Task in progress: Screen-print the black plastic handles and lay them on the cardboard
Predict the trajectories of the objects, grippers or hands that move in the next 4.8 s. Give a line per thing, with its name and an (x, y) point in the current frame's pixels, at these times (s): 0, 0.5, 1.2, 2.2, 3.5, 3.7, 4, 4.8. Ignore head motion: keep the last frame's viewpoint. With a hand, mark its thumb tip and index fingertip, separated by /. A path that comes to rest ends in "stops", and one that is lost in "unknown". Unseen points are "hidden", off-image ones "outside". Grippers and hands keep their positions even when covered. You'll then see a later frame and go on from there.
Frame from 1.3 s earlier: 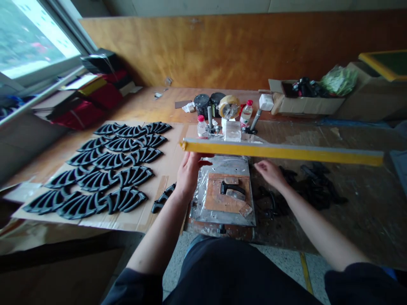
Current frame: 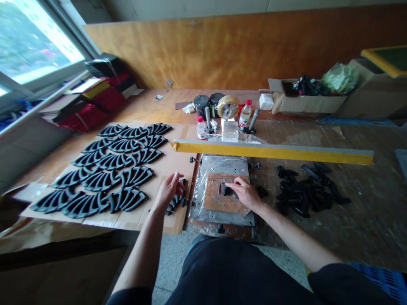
aluminium screen-printing frame: (261, 151) (238, 192) (234, 190) (260, 153) (224, 142) stops
small ink-covered squeegee: (234, 179) (234, 179) (235, 200) hidden hidden hidden hidden hidden
bunch of black plastic handles: (176, 198) (176, 198) (176, 198) (176, 198) (166, 191) (164, 183) stops
black plastic handle: (229, 188) hidden hidden (225, 189) (145, 207) (142, 194) (141, 208) (141, 207)
left hand: (178, 174)/(183, 179) (196, 181)/(202, 178) (206, 194)/(204, 188) (186, 146)/(200, 144) (155, 206)/(165, 205) (153, 194)/(162, 194) (152, 206)/(160, 215) (177, 190)/(172, 182)

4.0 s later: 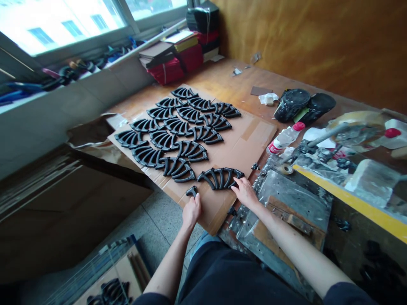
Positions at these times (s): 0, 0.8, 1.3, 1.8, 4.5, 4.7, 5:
bunch of black plastic handles: (221, 177) (221, 176) (222, 174) (238, 130) (270, 129) stops
black plastic handle: (193, 193) (198, 197) (198, 197) (198, 197) (259, 212) (261, 217) (261, 217)
black plastic handle: hidden hidden hidden hidden (317, 244) (289, 229) (286, 229)
left hand: (199, 193)/(201, 203) (229, 193)/(226, 180) (230, 190)/(227, 181) (239, 147)/(237, 141) (231, 198)/(225, 193) (231, 194)/(226, 189) (284, 186)/(277, 176)
right hand: (233, 187)/(233, 178) (234, 186)/(233, 179) (233, 186)/(233, 180) (231, 190)/(228, 180) (335, 257)/(330, 253) (304, 243)/(293, 232) (284, 240)/(287, 221)

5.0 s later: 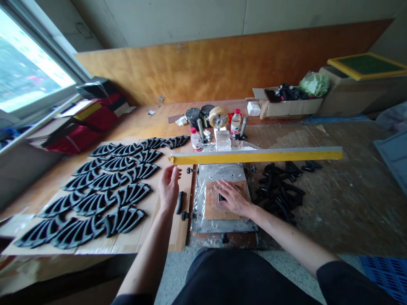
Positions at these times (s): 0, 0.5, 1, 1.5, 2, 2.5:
aluminium screen-printing frame: (248, 155) (238, 197) (235, 196) (236, 196) (237, 196) (254, 159)
small ink-covered squeegee: hidden (232, 181) (223, 178) (235, 206) (222, 185) hidden
black plastic handle: (223, 197) hidden hidden hidden hidden (170, 204)
left hand: (176, 170)/(178, 167) (197, 187)/(202, 188) (207, 201)/(204, 195) (206, 201)/(204, 195) (206, 201)/(203, 194) (184, 160)/(195, 157)
right hand: (220, 204)/(216, 190) (263, 171)/(259, 170) (224, 181)/(224, 180) (237, 201)/(235, 206) (224, 190)/(220, 185) (241, 183)/(246, 184)

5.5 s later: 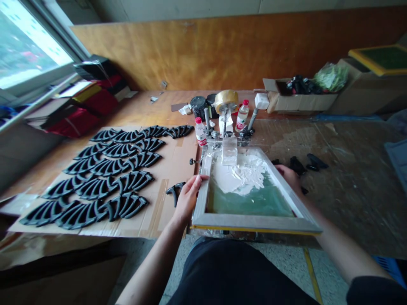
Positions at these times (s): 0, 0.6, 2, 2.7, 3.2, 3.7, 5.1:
aluminium screen-printing frame: (245, 188) (237, 188) (263, 146) (261, 148) (261, 148) (242, 190) (241, 192)
small ink-covered squeegee: (237, 173) (228, 176) hidden hidden hidden (236, 178) (236, 178)
black plastic handle: hidden hidden (231, 187) (206, 192) (170, 198) stops
black plastic handle: hidden hidden hidden (269, 177) (229, 188) hidden hidden
left hand: (202, 179)/(207, 180) (209, 193)/(207, 187) (193, 149)/(201, 145) unknown
right hand: (276, 165)/(271, 163) (230, 178)/(229, 178) (241, 184)/(245, 184) (267, 179)/(267, 177) (234, 189)/(227, 188) unknown

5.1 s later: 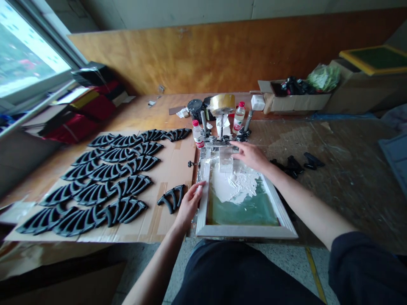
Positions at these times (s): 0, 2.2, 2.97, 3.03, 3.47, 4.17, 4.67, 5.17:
aluminium screen-printing frame: (239, 192) (240, 190) (235, 189) (235, 189) (236, 189) (261, 150) stops
small ink-covered squeegee: (233, 180) (233, 180) (234, 199) (232, 193) (224, 176) hidden hidden hidden
black plastic handle: hidden hidden hidden hidden hidden (229, 188) (159, 214) (157, 215)
black plastic handle: hidden hidden hidden hidden hidden hidden (272, 165) (242, 177)
left hand: (202, 187)/(205, 184) (199, 184)/(204, 180) (208, 195)/(206, 189) (208, 194)/(205, 189) (208, 193)/(205, 189) (203, 169)/(209, 166) (170, 208)/(174, 213) (166, 211)/(164, 217)

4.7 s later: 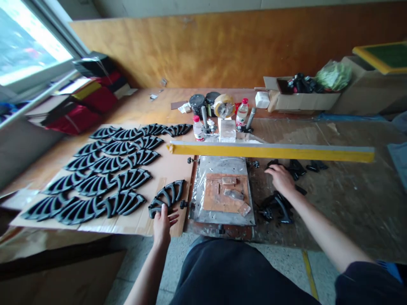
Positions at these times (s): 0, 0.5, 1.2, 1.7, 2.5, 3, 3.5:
aluminium screen-printing frame: (258, 151) (258, 151) (258, 151) (258, 151) (258, 151) (258, 151) (243, 184)
black plastic handle: (181, 188) (181, 188) (178, 188) (168, 171) (178, 137) (182, 139) (182, 139)
black plastic handle: (174, 191) (174, 191) (170, 190) (161, 171) (173, 138) hidden hidden
black plastic handle: (168, 195) (168, 195) (161, 193) (150, 172) hidden hidden hidden
black plastic handle: (162, 201) (162, 201) (150, 199) (137, 175) hidden hidden hidden
black plastic handle: (156, 209) (154, 209) (149, 208) (136, 186) hidden hidden hidden
black plastic handle: (272, 165) (242, 176) (229, 186) (229, 186) (229, 186) hidden hidden
left hand: (167, 204)/(172, 209) (164, 207)/(161, 212) (179, 199)/(172, 194) (168, 185)/(163, 177) (178, 147)/(174, 141) (183, 160)/(183, 158) (192, 167)/(204, 171)
right hand: (273, 178)/(264, 176) (247, 178)/(240, 172) (195, 196)/(192, 197) (171, 198)/(170, 200) (169, 202)/(172, 195) (216, 197)/(211, 185) (270, 167)/(266, 164)

